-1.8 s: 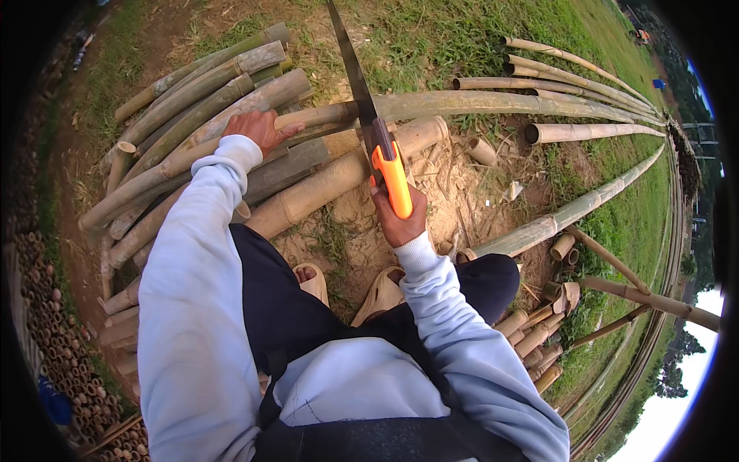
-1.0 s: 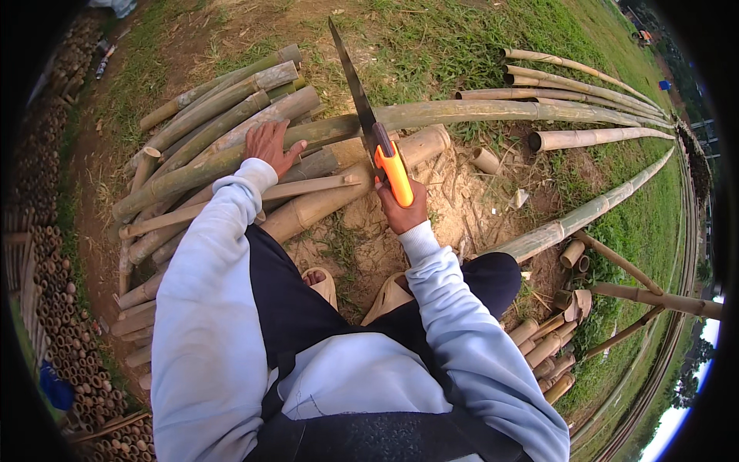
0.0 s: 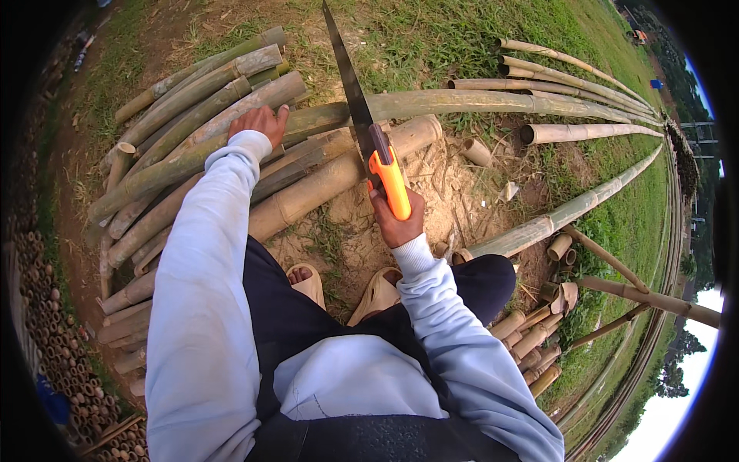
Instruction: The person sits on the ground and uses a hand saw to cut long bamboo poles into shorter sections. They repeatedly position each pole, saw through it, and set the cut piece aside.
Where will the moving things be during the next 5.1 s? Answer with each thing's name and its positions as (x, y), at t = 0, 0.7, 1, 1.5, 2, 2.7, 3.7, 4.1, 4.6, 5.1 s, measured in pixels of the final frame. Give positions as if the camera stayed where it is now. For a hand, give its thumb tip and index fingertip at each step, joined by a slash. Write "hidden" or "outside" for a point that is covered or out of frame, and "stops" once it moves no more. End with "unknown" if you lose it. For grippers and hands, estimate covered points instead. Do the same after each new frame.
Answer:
hand saw with orange handle: (372, 134) (382, 201) (374, 142) (385, 206) (388, 225) (369, 118) (361, 124) (383, 207) (373, 169) (361, 140)
long green bamboo pole: (445, 100) (437, 103) (442, 104) (434, 103) (435, 101) (441, 102) (465, 101) (467, 103) (467, 99) (462, 100)
right hand: (374, 197)/(375, 197) (384, 260)/(385, 254) (377, 209)/(380, 208) (387, 257)/(389, 254) (395, 282)/(397, 274) (372, 191)/(375, 193) (366, 196)/(370, 185) (387, 280)/(393, 265) (377, 245)/(382, 246) (372, 214)/(376, 219)

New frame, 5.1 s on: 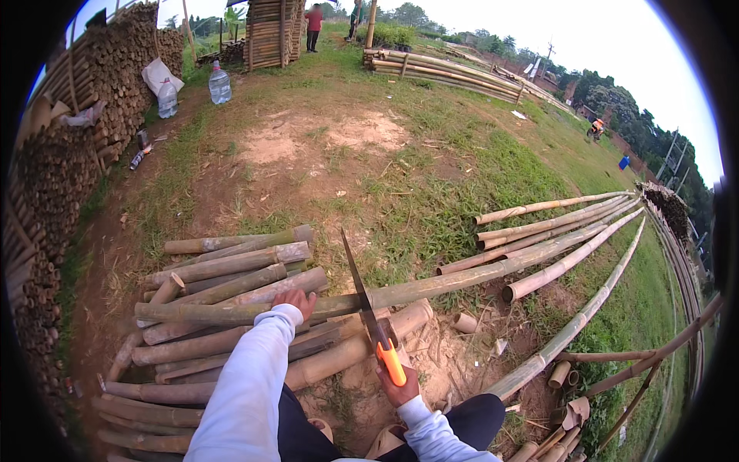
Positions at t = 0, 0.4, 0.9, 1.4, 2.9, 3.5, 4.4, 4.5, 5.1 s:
hand saw with orange handle: (372, 321) (372, 313) (371, 324) (385, 353) (373, 308) (370, 304) (379, 324) (376, 306) (372, 302)
long green bamboo pole: (447, 283) (449, 285) (439, 283) (444, 287) (433, 287) stops
right hand: (380, 375)/(383, 379) (376, 366)/(381, 369) (377, 372)/(382, 373) (387, 398)/(390, 396) (372, 353)/(376, 357) (371, 346)/(375, 351) (390, 380)/(393, 373) (385, 367)/(389, 362) (385, 349)/(387, 358)

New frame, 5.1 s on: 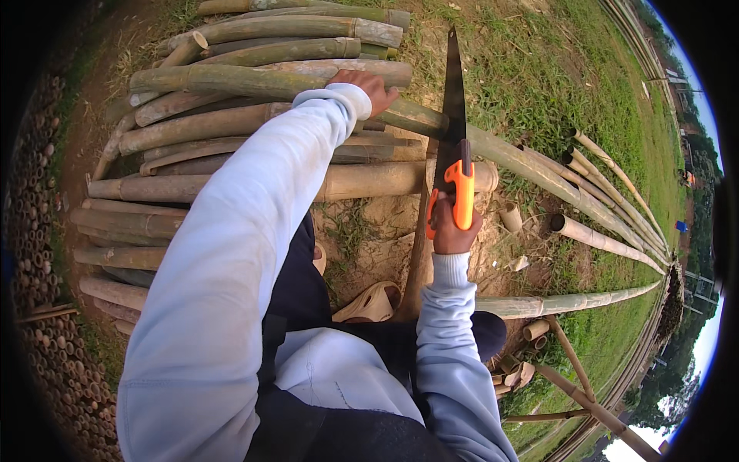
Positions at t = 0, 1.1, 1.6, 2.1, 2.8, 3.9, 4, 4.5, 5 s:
hand saw with orange handle: (455, 139) (441, 204) (426, 235) (450, 141) (448, 150) (449, 143) (452, 134) (445, 153) (433, 180)
long green bamboo pole: (520, 164) (513, 160) (505, 152) (506, 151) (501, 148) (517, 160) stops
left hand: (395, 88)/(364, 95) (384, 90)/(352, 95) (371, 86)/(339, 83) (372, 80)/(337, 76) (372, 80)/(340, 75) (385, 91)/(355, 93) (386, 89)/(357, 90) (387, 87)/(359, 90) (385, 89)/(354, 94)
right hand: (440, 204)/(437, 216) (426, 273)/(427, 266) (408, 292)/(412, 289) (419, 185)/(428, 179) (415, 198)/(418, 202) (428, 205)/(427, 215) (430, 190)/(429, 201) (421, 218)/(421, 226) (405, 246)/(409, 238)

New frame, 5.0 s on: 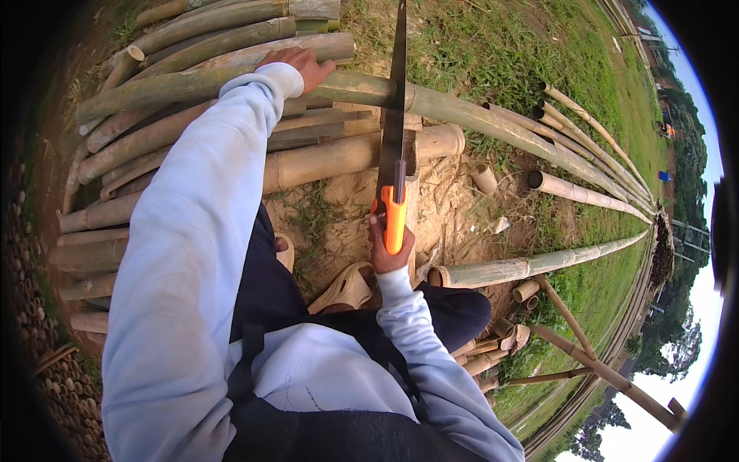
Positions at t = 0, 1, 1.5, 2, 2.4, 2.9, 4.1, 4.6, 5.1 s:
hand saw with orange handle: (393, 150) (413, 227) (404, 200) (399, 126) (398, 133) (391, 214) (387, 224) (382, 220) (381, 184)
long green bamboo pole: (479, 119) (472, 114) (477, 115) (490, 122) (487, 121) (477, 117) (481, 121) (479, 116) (482, 139)
left hand: (328, 62)/(297, 73) (323, 62)/(296, 72) (321, 62)/(295, 69) (324, 60)/(296, 67) (327, 65)/(299, 73) (322, 67)/(295, 74) (320, 67)/(292, 75) (320, 66)/(292, 77) (317, 73)/(289, 77)
right hand: (370, 224)/(374, 215) (416, 302)/(413, 302) (401, 267)/(400, 276) (383, 202)/(383, 207) (384, 204)/(384, 209) (379, 285)/(382, 279) (377, 294)/(376, 292) (369, 295)/(371, 284) (377, 244)/(377, 243)

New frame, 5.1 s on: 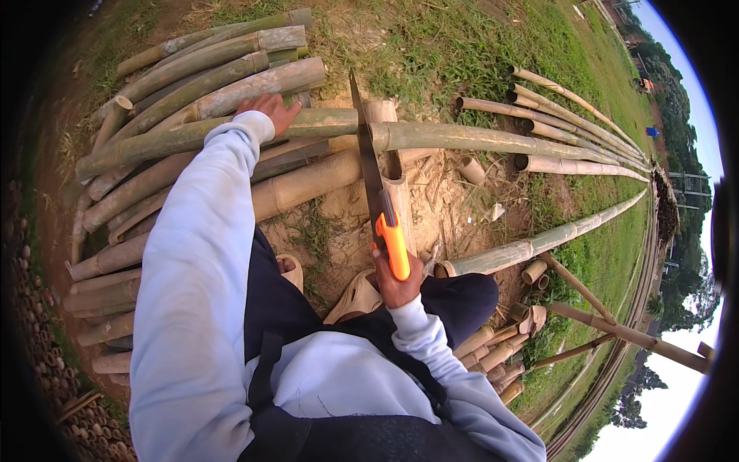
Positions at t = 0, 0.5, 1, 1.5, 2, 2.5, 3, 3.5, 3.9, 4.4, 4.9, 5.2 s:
hand saw with orange handle: (376, 194) (404, 216) (434, 205) (428, 195) (498, 202) (544, 226) (541, 220) (539, 220) (541, 219) (540, 211) stops
long green bamboo pole: (462, 137) (477, 168) (477, 168) (477, 168) (477, 168) (536, 177) (543, 166) (538, 156) (512, 150) (475, 152) (480, 168) (480, 168)
short green bamboo section: hidden (152, 157) (123, 278) (116, 283) (109, 296) stops
tan split bamboo measuring stick: (270, 151) (270, 151) (270, 151) (270, 151) (270, 151) (270, 151) (270, 151) (270, 151) (270, 151) (270, 151) (241, 167) (235, 176)
left hand: (304, 100)/(279, 107) (261, 101)/(236, 114) (150, 237)/(141, 245) (148, 243)/(144, 243) (163, 214)/(155, 204) (377, 161)/(365, 140) (414, 167)/(413, 132) (370, 143)/(373, 109) (180, 160)/(189, 120) (198, 169)/(196, 143) (232, 179)/(220, 163) (228, 180)/(223, 166)
right hand: (380, 250)/(381, 249) (409, 301)/(406, 303) (438, 281)/(431, 283) (432, 278)/(427, 288) (481, 266)/(474, 272) (510, 249)/(507, 250) (499, 246)/(500, 246) (505, 240)/(502, 243) (511, 243)/(506, 245) stops

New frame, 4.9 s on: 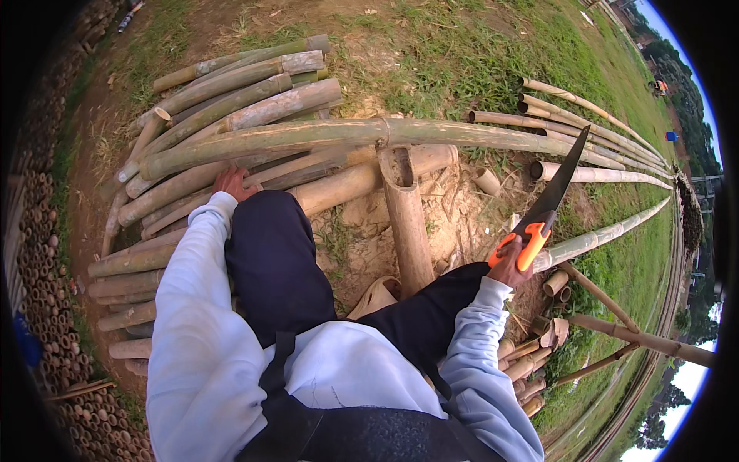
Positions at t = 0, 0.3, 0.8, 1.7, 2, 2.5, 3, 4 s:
hand saw with orange handle: (547, 206) (546, 202) (547, 208) (544, 213) (543, 208) (545, 210) (546, 205) (519, 198)
long green bamboo pole: (439, 132) (439, 132) (439, 132) (439, 132) (439, 132) (439, 132) (498, 146) (498, 138)
tan split bamboo measuring stick: (263, 176) (258, 183) (258, 181) (278, 135) (282, 126) (280, 125) (278, 131) (260, 134)
left hand: (255, 189)/(245, 175) (252, 190)/(247, 177) (242, 199)/(249, 170) (306, 145)/(324, 106) (319, 138)/(319, 106) (318, 133)/(313, 112) (323, 152)/(329, 108) (287, 156)/(286, 128)
right hand: (519, 237)/(514, 239) (519, 237)/(513, 239) (521, 239)/(515, 242) (525, 236)/(517, 242) (524, 235)/(515, 241) (524, 238)/(513, 247) (518, 239)/(511, 245) (492, 246)/(500, 236)

